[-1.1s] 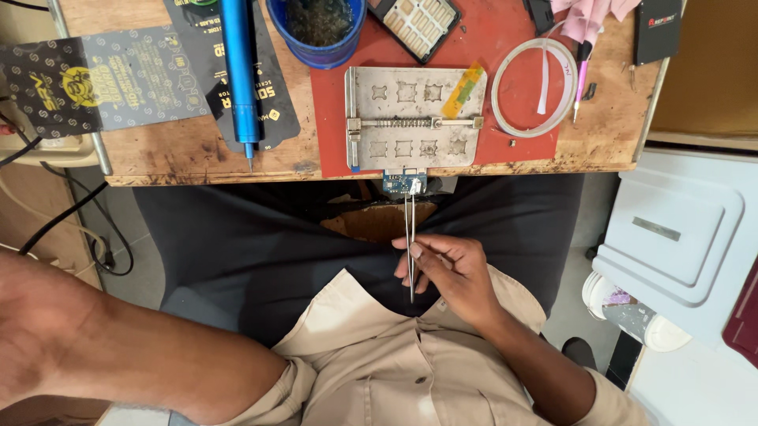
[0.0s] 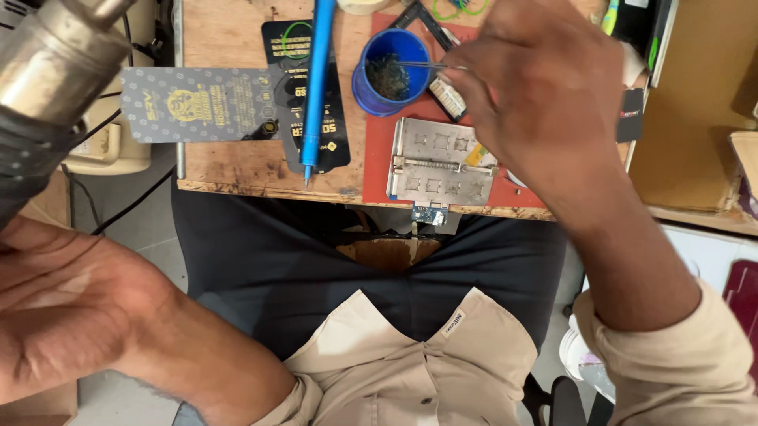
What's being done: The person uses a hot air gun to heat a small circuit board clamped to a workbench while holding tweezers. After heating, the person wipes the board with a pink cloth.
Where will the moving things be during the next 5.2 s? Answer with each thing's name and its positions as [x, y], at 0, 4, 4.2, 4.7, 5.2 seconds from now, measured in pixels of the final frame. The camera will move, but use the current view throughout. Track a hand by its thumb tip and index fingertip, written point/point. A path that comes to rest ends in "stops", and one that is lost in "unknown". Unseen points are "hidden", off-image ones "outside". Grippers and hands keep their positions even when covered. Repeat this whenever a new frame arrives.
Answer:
black hot air gun: hidden hidden hidden [284, 283] [241, 292]
metal tweezers: [441, 66] [463, 265] [473, 261] [475, 265] [448, 267]
right hand: [461, 83]/[462, 72] [461, 270]/[472, 269] [474, 266]/[485, 266] [479, 270]/[490, 265] [451, 279]/[449, 271]

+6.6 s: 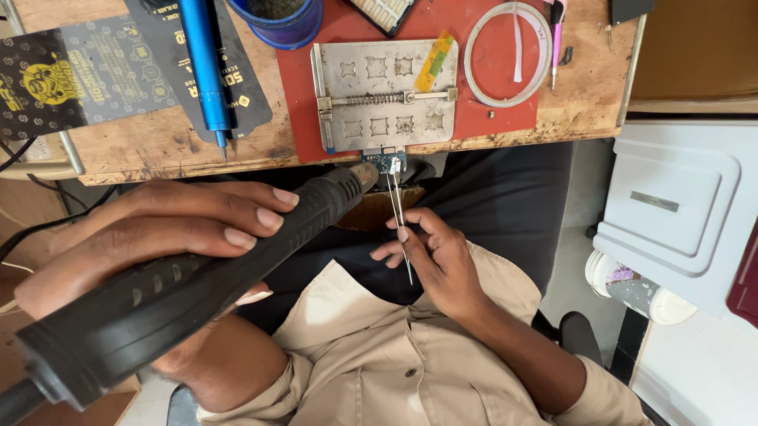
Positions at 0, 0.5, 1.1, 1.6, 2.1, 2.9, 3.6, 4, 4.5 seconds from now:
left hand: [189, 269]/[196, 234] [184, 281]/[194, 253] [168, 267]/[150, 255] [165, 266]/[150, 265] [163, 266]/[143, 255] [170, 265]/[148, 265] [165, 264]/[153, 265] [171, 266]/[159, 264] [174, 260]/[167, 264]

